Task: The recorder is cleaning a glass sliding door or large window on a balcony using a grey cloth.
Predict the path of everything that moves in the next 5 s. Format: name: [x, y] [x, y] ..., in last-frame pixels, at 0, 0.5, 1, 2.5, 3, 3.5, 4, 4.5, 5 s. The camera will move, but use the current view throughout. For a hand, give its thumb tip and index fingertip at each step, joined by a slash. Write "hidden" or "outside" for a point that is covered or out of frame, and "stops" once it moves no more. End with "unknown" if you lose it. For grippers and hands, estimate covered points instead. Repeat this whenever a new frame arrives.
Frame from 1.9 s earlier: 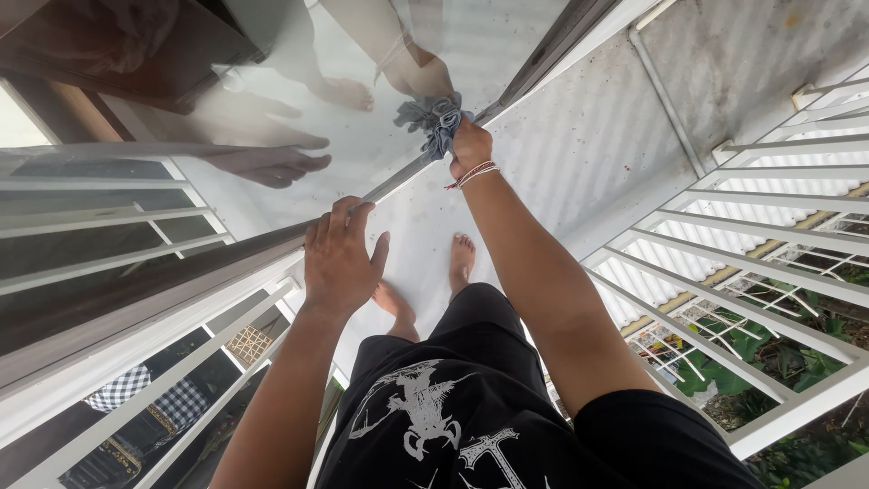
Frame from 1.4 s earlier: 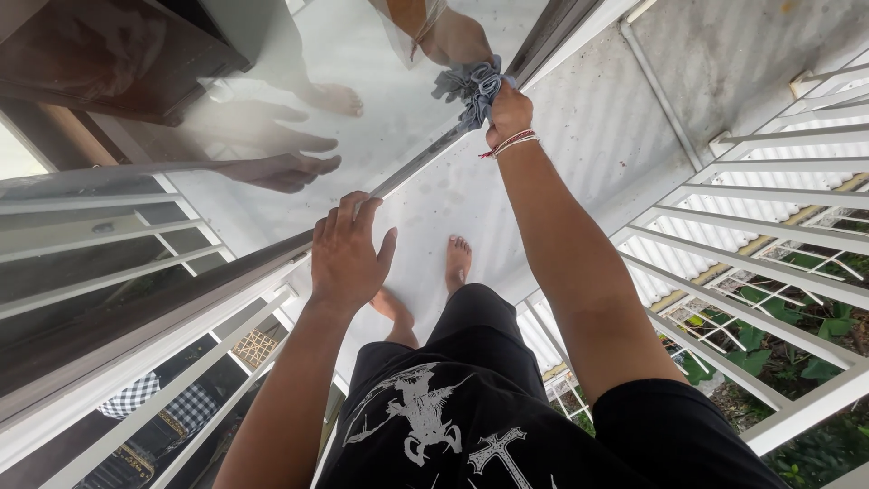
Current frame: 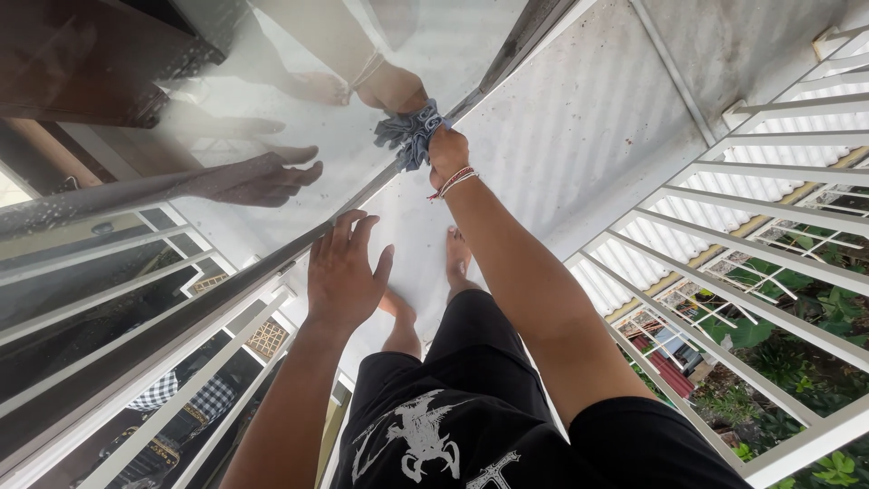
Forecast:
grey cloth: [421, 133] [481, 86] [422, 136] [294, 250] [297, 250] [335, 216] [312, 238] [376, 184] [441, 128]
left hand: [388, 251]/[373, 221] [387, 256]/[374, 228] [360, 275]/[345, 248] [283, 327]/[266, 303] [294, 322]/[279, 298] [315, 303]/[302, 279] [323, 296]/[310, 272] [358, 273]/[346, 247] [392, 251]/[382, 224]
right hand: [441, 120]/[430, 128] [506, 63]/[490, 71] [439, 125]/[429, 131] [300, 246]/[302, 249] [309, 238]/[305, 249] [348, 209]/[341, 215] [324, 230]/[319, 237] [390, 174]/[382, 179] [456, 116]/[447, 119]

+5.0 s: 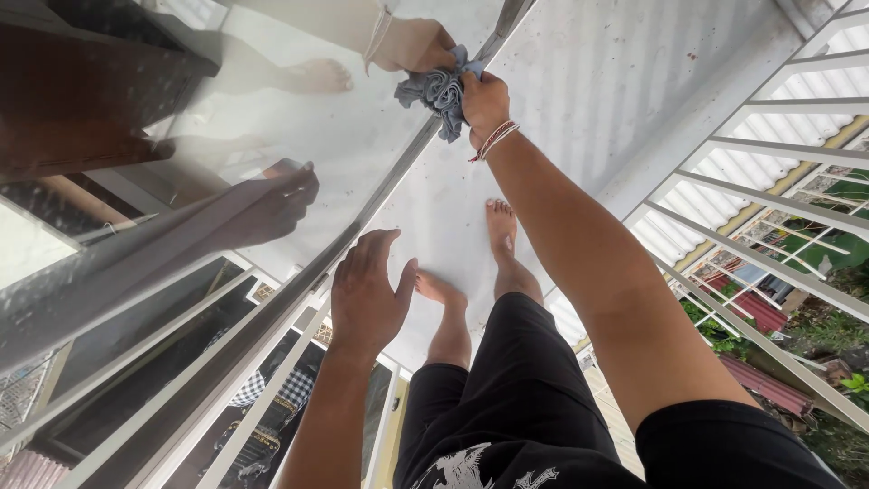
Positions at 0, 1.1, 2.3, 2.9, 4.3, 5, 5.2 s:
grey cloth: [449, 92] [457, 81] [339, 242] [339, 243] [480, 57] [420, 135] [387, 177]
left hand: [411, 263]/[394, 233] [449, 237]/[433, 209] [371, 298]/[355, 270] [370, 289]/[357, 266] [444, 227]/[432, 202] [427, 228]/[415, 203] [420, 239]/[405, 212]
right hand: [465, 73]/[456, 79] [470, 65]/[465, 65] [346, 231]/[348, 232] [349, 229]/[347, 231] [498, 32]/[487, 35] [428, 132]/[430, 123] [394, 173]/[399, 165]

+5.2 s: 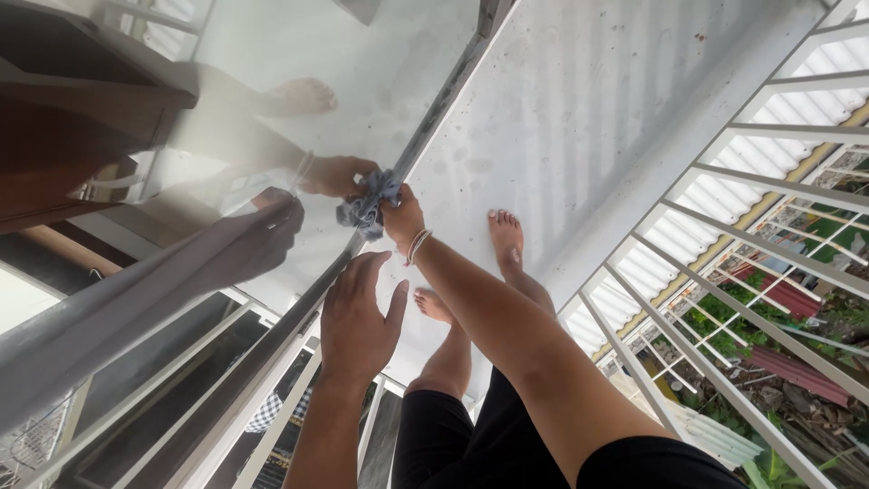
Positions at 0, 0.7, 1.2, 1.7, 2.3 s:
grey cloth: [373, 205] [321, 302] outside hidden hidden
left hand: [404, 284]/[385, 253] outside unknown
right hand: [381, 200]/[386, 191] [320, 329]/[334, 314] outside unknown

